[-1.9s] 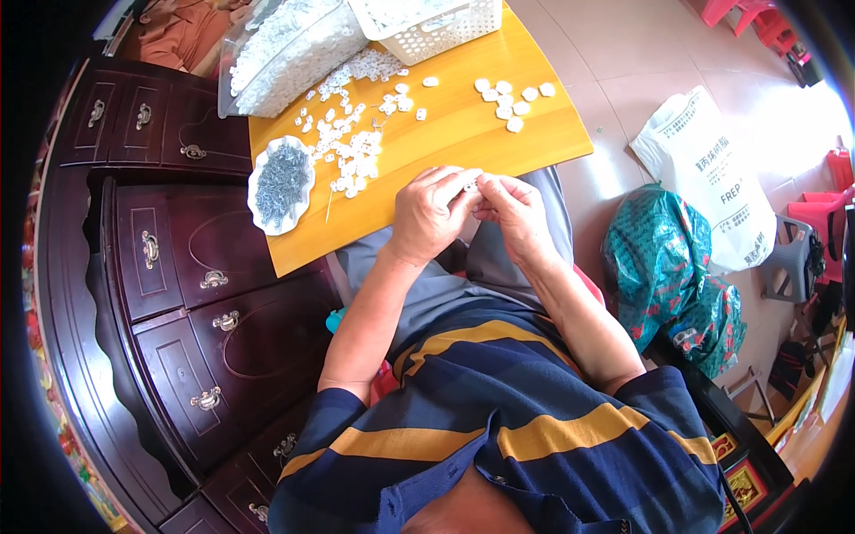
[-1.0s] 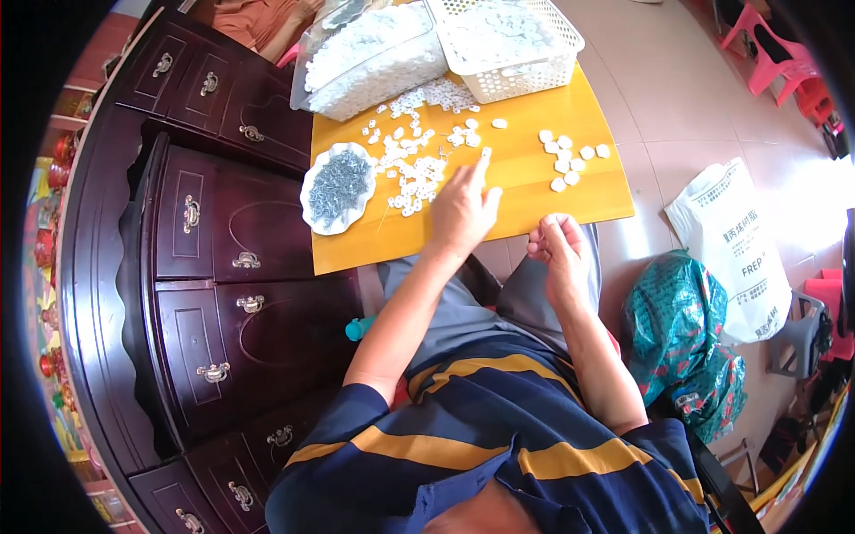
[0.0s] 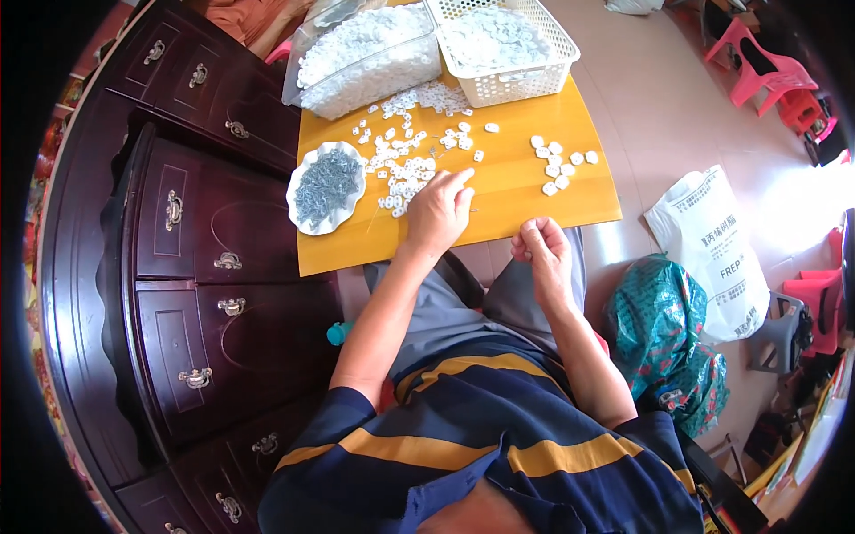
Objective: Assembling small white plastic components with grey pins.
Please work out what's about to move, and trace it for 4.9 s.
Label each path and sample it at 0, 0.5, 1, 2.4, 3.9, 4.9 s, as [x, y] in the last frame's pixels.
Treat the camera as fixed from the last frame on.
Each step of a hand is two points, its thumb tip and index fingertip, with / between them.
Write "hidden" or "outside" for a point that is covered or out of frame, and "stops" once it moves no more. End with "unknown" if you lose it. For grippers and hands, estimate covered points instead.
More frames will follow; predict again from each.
left hand: [468, 193]/[468, 175] [467, 204]/[473, 195] [472, 234]/[473, 222] [450, 237]/[456, 234] [489, 256]/[495, 235] [478, 178]/[480, 152]
right hand: [528, 222]/[524, 232] [478, 244]/[467, 248] [486, 244]/[476, 248] [503, 211]/[499, 214] [498, 261]/[505, 257] [510, 251]/[517, 245]

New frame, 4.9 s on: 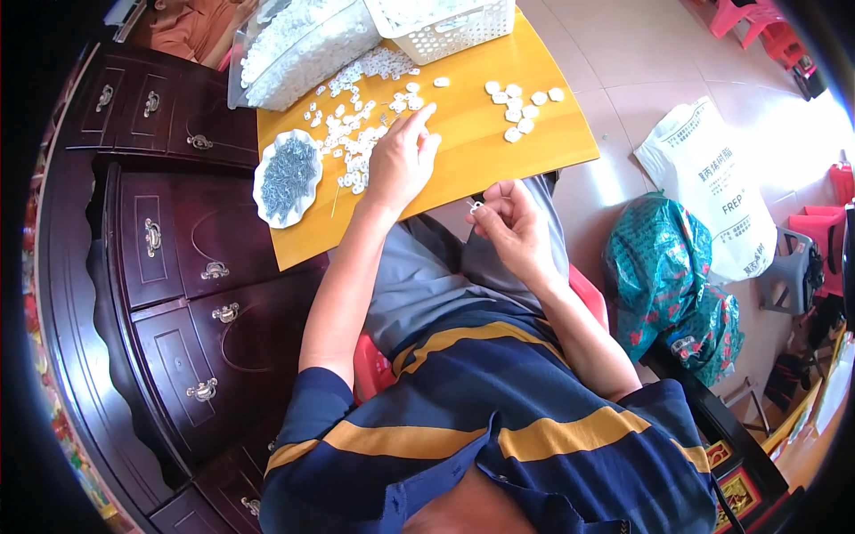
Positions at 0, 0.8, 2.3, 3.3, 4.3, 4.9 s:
white oval plastic shell: [441, 81] hidden [462, 208] [455, 207] [465, 217] [470, 216]
left hand: [435, 138]/[433, 110] [448, 97]/[444, 102] [468, 220]/[469, 198] [454, 215]/[458, 196] [474, 221]/[473, 197] [476, 221]/[477, 202]
right hand: [479, 209]/[486, 202] [483, 204]/[489, 197] [493, 197]/[492, 187] [469, 215]/[467, 207] [478, 209]/[471, 213] [481, 208]/[470, 219]

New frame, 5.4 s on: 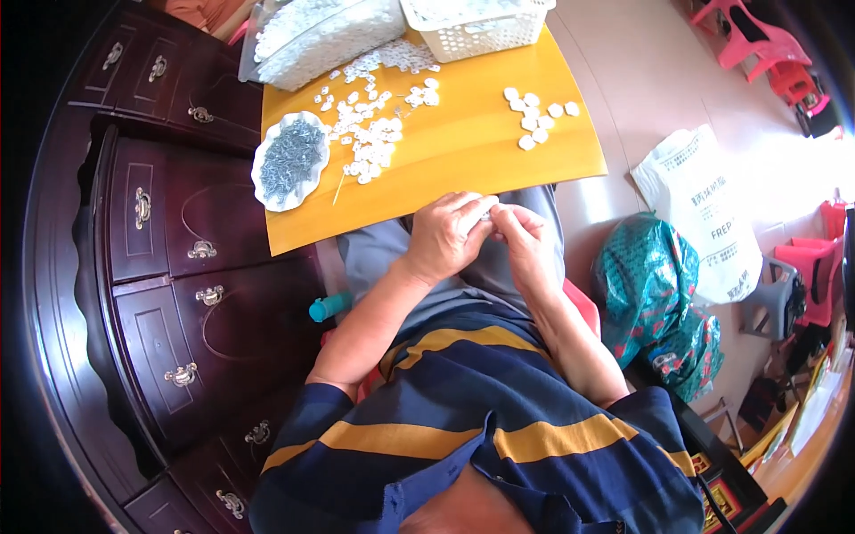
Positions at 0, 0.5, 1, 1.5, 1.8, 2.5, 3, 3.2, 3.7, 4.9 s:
white oval plastic shell: [486, 214] [519, 180] [551, 143] stops
white oval plastic shell: hidden hidden hidden [458, 141] [467, 162] [464, 148] stops
left hand: [490, 219]/[494, 202] [484, 171]/[457, 126] [457, 126]/[442, 113] [456, 140]/[453, 140] [461, 159]/[462, 161] [440, 165]/[437, 165] [472, 195]/[473, 188] [454, 175]/[453, 164] [415, 134]/[406, 112] [453, 203]/[453, 203]
right hand: [496, 208]/[484, 215] [529, 174]/[523, 182] [560, 134]/[569, 143] [506, 157]/[511, 151] [470, 166]/[474, 156] [471, 151]/[472, 144] [493, 188]/[480, 197] [493, 193]/[484, 200] [485, 200]/[477, 207] [473, 208]/[470, 201]

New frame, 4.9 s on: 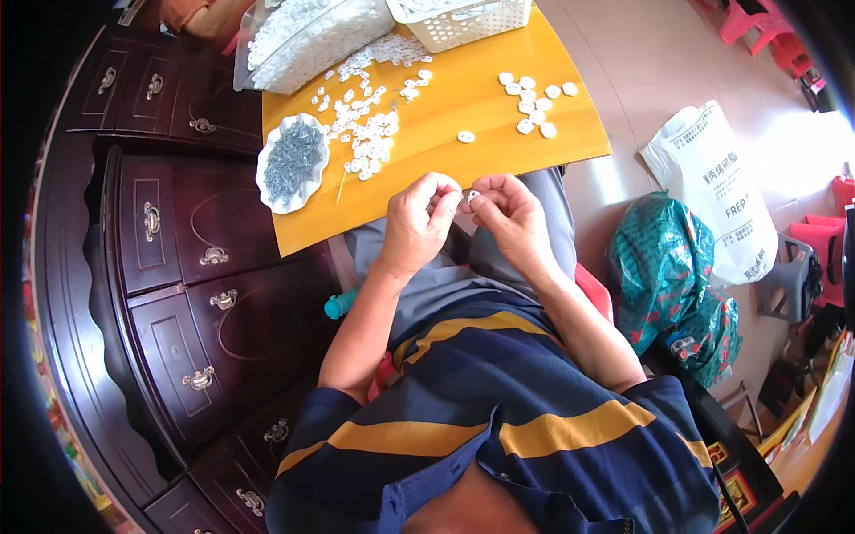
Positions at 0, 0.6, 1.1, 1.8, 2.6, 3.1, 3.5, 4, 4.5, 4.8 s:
white oval plastic shell: [465, 136] [465, 136] [465, 136] [465, 136] [465, 136] [485, 168] [502, 196] [523, 232] [525, 235] [516, 237]
small white two-hole insert: [473, 195] [468, 199] [470, 199] [470, 202] [475, 193] [484, 186] [491, 180] hidden hidden hidden
left hand: [455, 193]/[455, 193] [455, 198]/[455, 184] [455, 193]/[451, 175] [459, 196]/[461, 180] [451, 184]/[452, 156] [465, 142]/[467, 123] [457, 147]/[451, 145] [515, 229]/[519, 224] [521, 241]/[527, 225] [512, 243]/[518, 228]
right hand: [476, 197]/[473, 190] [473, 205]/[471, 197] [473, 204]/[473, 196] [472, 207]/[472, 201] [477, 198]/[477, 193] [486, 189]/[484, 183] [495, 181]/[492, 177] [515, 170]/[510, 164] [516, 171]/[511, 158] [509, 174]/[505, 167]

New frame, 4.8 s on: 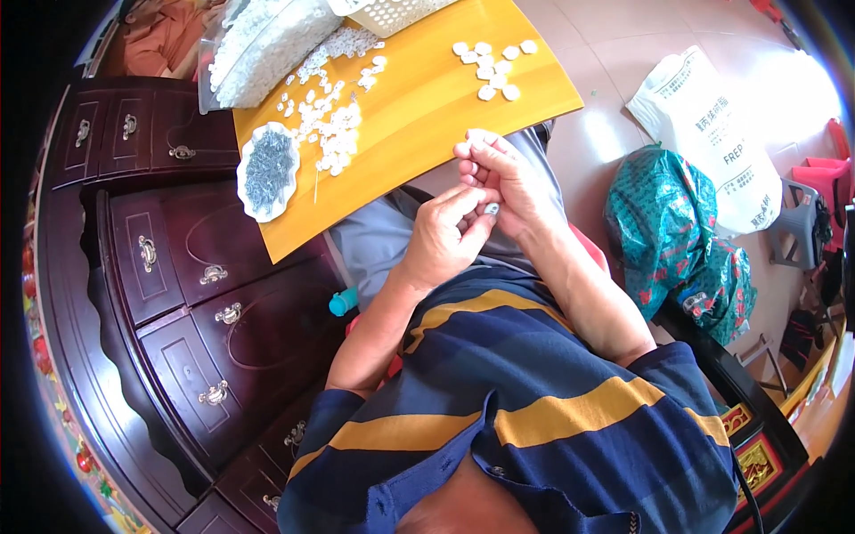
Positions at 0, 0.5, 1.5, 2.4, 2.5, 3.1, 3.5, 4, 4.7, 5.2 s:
white oval plastic shell: [492, 208] [426, 179] [430, 179] [439, 179] [440, 179] [444, 173] hidden hidden [403, 97] [403, 97]
left hand: [490, 215]/[493, 198] [433, 186]/[428, 171] [430, 184]/[432, 169] [447, 187]/[444, 161] [448, 187]/[445, 163] [451, 176]/[453, 159] [439, 150]/[436, 145] [412, 88]/[383, 65] [406, 114]/[391, 88] [393, 112]/[384, 88]
right hand: [476, 144]/[471, 138] [459, 158]/[455, 153] [442, 180]/[439, 175] [452, 169]/[444, 174] [452, 170]/[444, 175] [456, 163]/[448, 173] [462, 153]/[448, 160] [464, 150]/[453, 156] [456, 158]/[445, 164] [455, 161]/[444, 168]

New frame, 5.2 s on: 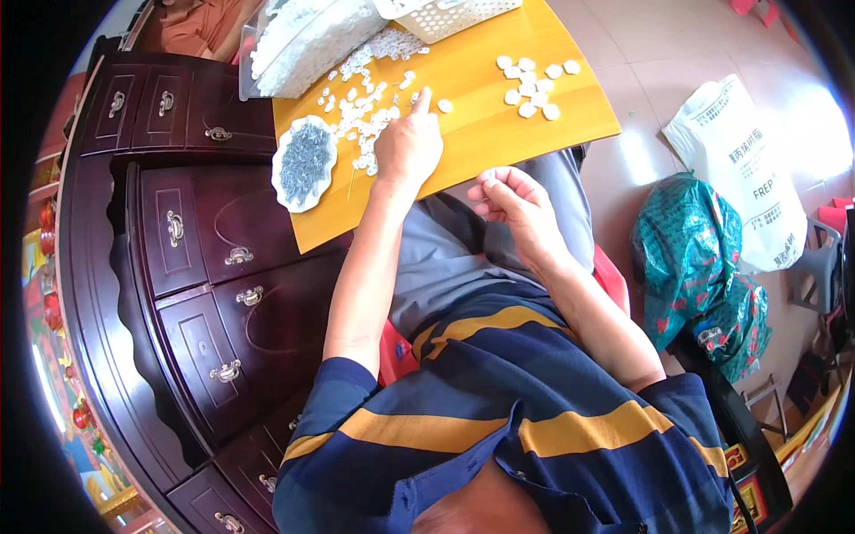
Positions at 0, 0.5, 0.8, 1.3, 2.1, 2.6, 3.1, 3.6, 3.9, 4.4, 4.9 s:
small white plastic piece: [415, 97] [423, 119] stops
left hand: [433, 120]/[425, 94] [436, 140]/[438, 112] [436, 146]/[434, 117] [452, 173]/[448, 148] [475, 199]/[473, 192] [415, 146]/[401, 125] [424, 154]/[414, 135] [443, 192]/[441, 182] [443, 189]/[441, 185] [447, 190]/[452, 190] [454, 191]/[458, 195]

